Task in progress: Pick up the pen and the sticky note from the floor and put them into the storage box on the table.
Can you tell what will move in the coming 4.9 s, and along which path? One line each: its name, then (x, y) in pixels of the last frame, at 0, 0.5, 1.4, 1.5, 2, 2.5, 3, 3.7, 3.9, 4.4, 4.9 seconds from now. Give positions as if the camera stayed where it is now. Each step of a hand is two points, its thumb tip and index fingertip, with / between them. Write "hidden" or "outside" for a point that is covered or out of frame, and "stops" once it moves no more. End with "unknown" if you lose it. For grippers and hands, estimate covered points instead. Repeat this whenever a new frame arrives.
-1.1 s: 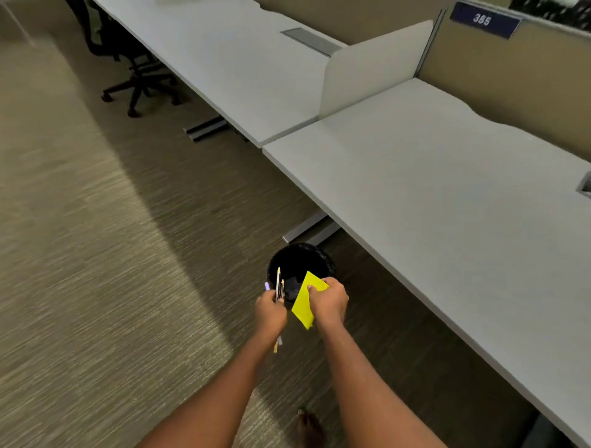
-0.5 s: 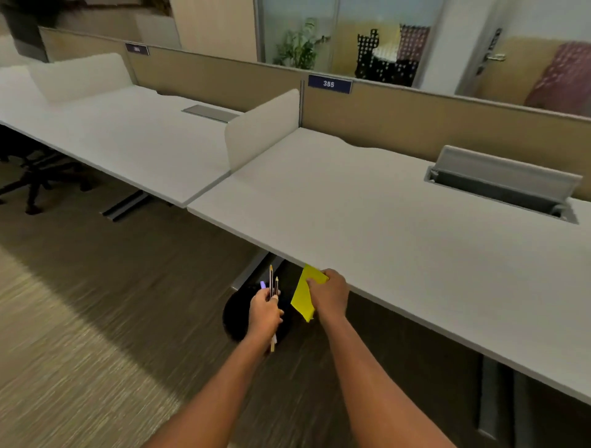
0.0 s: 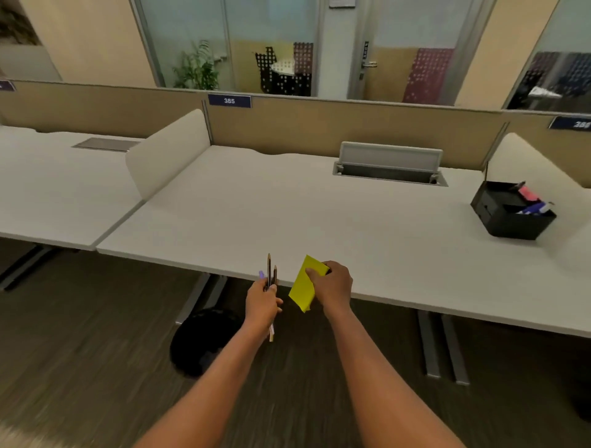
yellow sticky note pad: (306, 283) (397, 260) (509, 246) (508, 240) (498, 211) (520, 189) (542, 177) (535, 175) (529, 179) (524, 184) (531, 170)
pair of dark pencils: (272, 291) (361, 263) (450, 241) (445, 236) (427, 200) (434, 187) (455, 183) (453, 183) (450, 182) (453, 181) (458, 181)
purple pen: (262, 277) (352, 250) (445, 230) (442, 225) (429, 190) (434, 176) (454, 173) (452, 173) (450, 173) (452, 171) (458, 171)
left hand: (270, 286)/(271, 278) (361, 258)/(364, 255) (459, 238)/(459, 238) (457, 235)/(455, 233) (432, 196)/(438, 203) (437, 181)/(442, 189) (458, 178)/(462, 185) (456, 179)/(459, 185) (454, 178)/(457, 184) (457, 175)/(459, 181) (464, 176)/(464, 181)
right hand: (309, 267)/(316, 269) (400, 244)/(403, 248) (524, 232)/(520, 236) (524, 228)/(521, 232) (514, 200)/(517, 201) (536, 180)/(538, 182) (559, 171)/(555, 172) (545, 176)/(541, 179) (541, 180)/(538, 182) (528, 187)/(530, 189) (530, 164)/(526, 165)

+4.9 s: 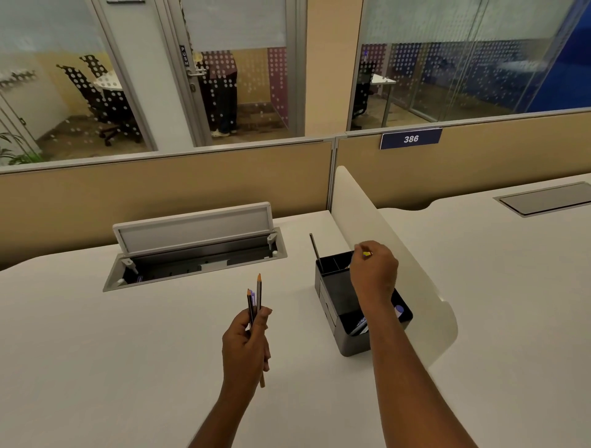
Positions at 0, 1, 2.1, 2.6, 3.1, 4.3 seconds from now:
yellow sticky note pad: (367, 254) (378, 267) stops
pair of dark pencils: (256, 323) (292, 302) (342, 246) (334, 251) (333, 255) hidden
purple pen: (254, 301) (283, 294) (286, 313) (295, 311) (295, 312) (316, 276)
left hand: (264, 312)/(268, 316) (300, 311)/(297, 305) (282, 312)/(285, 313) (293, 311)/(292, 295) (294, 312)/(294, 297) (289, 313)/(285, 300)
right hand: (362, 246)/(359, 246) (287, 294)/(287, 279) (344, 228)/(346, 228) (331, 241)/(334, 242) (327, 256)/(331, 253) (313, 252)/(315, 248)

